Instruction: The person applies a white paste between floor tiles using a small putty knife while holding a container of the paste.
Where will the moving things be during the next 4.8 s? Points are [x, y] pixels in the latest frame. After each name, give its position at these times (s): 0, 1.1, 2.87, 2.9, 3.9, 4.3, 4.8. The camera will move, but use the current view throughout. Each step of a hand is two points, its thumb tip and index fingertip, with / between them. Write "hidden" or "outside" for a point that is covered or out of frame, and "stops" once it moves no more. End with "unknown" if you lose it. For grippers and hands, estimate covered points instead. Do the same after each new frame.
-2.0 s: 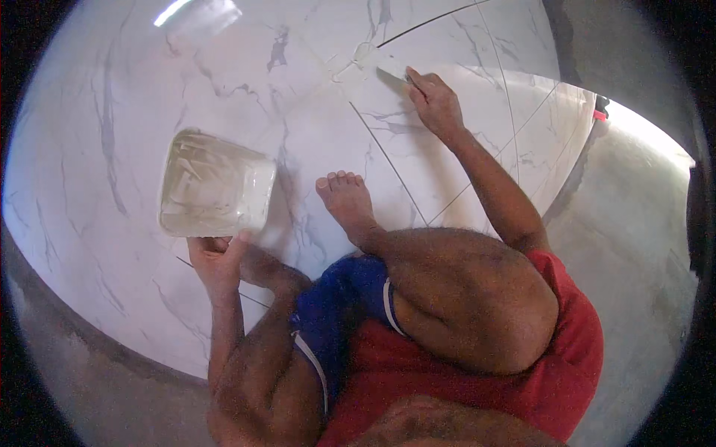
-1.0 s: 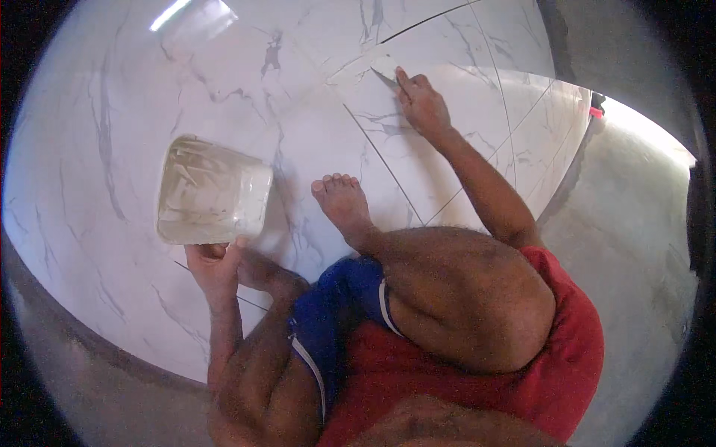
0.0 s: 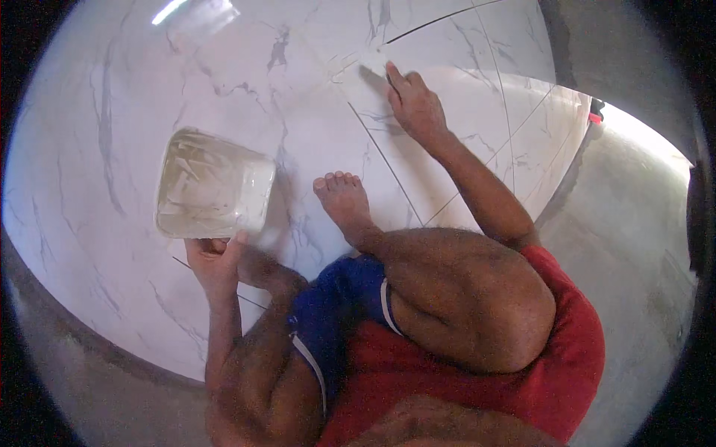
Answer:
white plastic paste container: [215, 186] [217, 182] [216, 187] [215, 189] [225, 174] [225, 176] [220, 193]
small putty knife: [380, 70] [368, 94] [370, 70] [376, 65] [368, 67] [416, 44] [399, 86]
left hand: [241, 232]/[209, 213] [244, 231]/[210, 208] [242, 233]/[206, 210] [242, 234]/[207, 211] [252, 240]/[209, 194] [243, 232]/[211, 200] [241, 237]/[210, 213]
right hand: [386, 90]/[390, 66] [380, 98]/[376, 88] [384, 69]/[366, 59] [394, 65]/[377, 54] [400, 64]/[373, 57] [443, 50]/[428, 37] [405, 105]/[408, 84]

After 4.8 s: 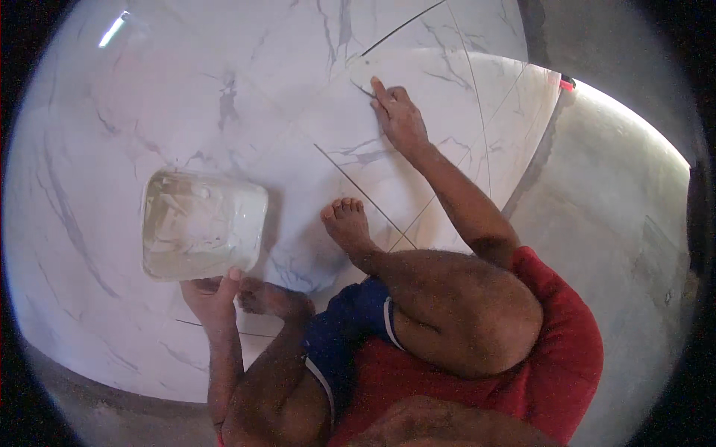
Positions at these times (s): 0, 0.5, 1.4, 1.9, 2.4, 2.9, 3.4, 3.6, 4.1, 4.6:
white plastic paste container: [204, 226] [199, 223] [198, 217] [197, 217] [200, 204] [200, 211] [183, 200] [182, 205] [183, 206] [177, 208]
small putty knife: [368, 86] [337, 80] [362, 93] [291, 87] [319, 89] [233, 191] [233, 171] [231, 173] [242, 179] [247, 215]
left hand: [233, 267]/[198, 248] [232, 271]/[196, 248] [233, 266]/[192, 241] [231, 265]/[194, 242] [237, 254]/[190, 228] [242, 251]/[193, 232] [230, 240]/[178, 222] [226, 241]/[175, 221] [225, 242]/[180, 223] [223, 246]/[174, 230]
right hand: [377, 105]/[376, 83] [355, 75]/[335, 68] [367, 96]/[367, 78] [309, 81]/[297, 72] [338, 94]/[332, 86] [254, 203]/[258, 190] [254, 169]/[248, 152] [251, 170]/[248, 154] [268, 187]/[259, 167] [269, 208]/[264, 203]

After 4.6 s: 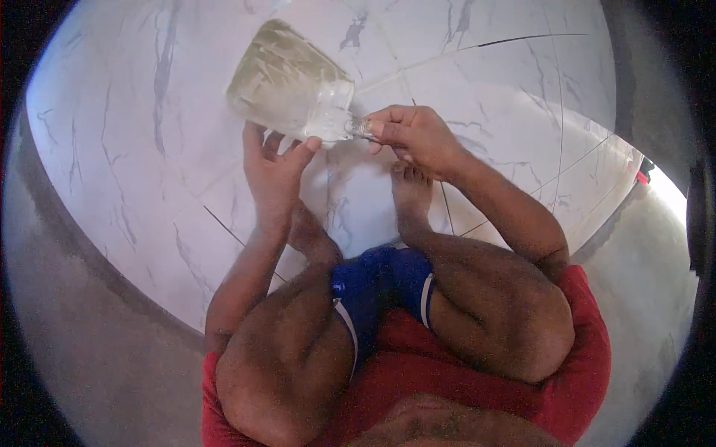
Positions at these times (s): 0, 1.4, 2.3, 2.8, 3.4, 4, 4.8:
white plastic paste container: [290, 84] [315, 98] [362, 93] [357, 87] [372, 94] [331, 104] [331, 118]
small putty knife: [351, 127] [514, 46] [437, 103] [434, 84] [400, 89] [477, 78] [490, 74]
left hand: [319, 139]/[270, 106] [329, 154]/[290, 113] [340, 139]/[330, 99] [356, 138]/[323, 80] [367, 148]/[338, 82] [332, 158]/[294, 109] [330, 168]/[295, 121]
right hand: [379, 128]/[371, 126] [520, 67]/[522, 56] [466, 113]/[450, 98] [457, 91]/[457, 76] [418, 102]/[424, 95] [495, 92]/[484, 82] [496, 91]/[503, 72]

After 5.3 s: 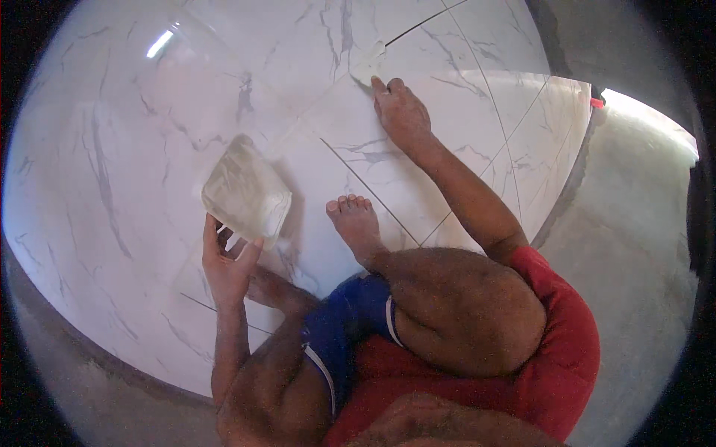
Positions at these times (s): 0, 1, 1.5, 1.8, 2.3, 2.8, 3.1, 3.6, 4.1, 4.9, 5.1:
small putty knife: [367, 80] [398, 51] [361, 68] [352, 87] [364, 80] [344, 93] [350, 86] [409, 39] [374, 64] [396, 61] [403, 76]
right hand: [382, 99]/[380, 80] [404, 54]/[408, 48] [369, 83]/[372, 81] [369, 98]/[372, 92] [381, 101]/[375, 76] [363, 100]/[352, 82] [370, 82]/[353, 73] [423, 43]/[410, 33] [400, 62]/[380, 57] [400, 71]/[404, 57] [408, 83]/[411, 67]

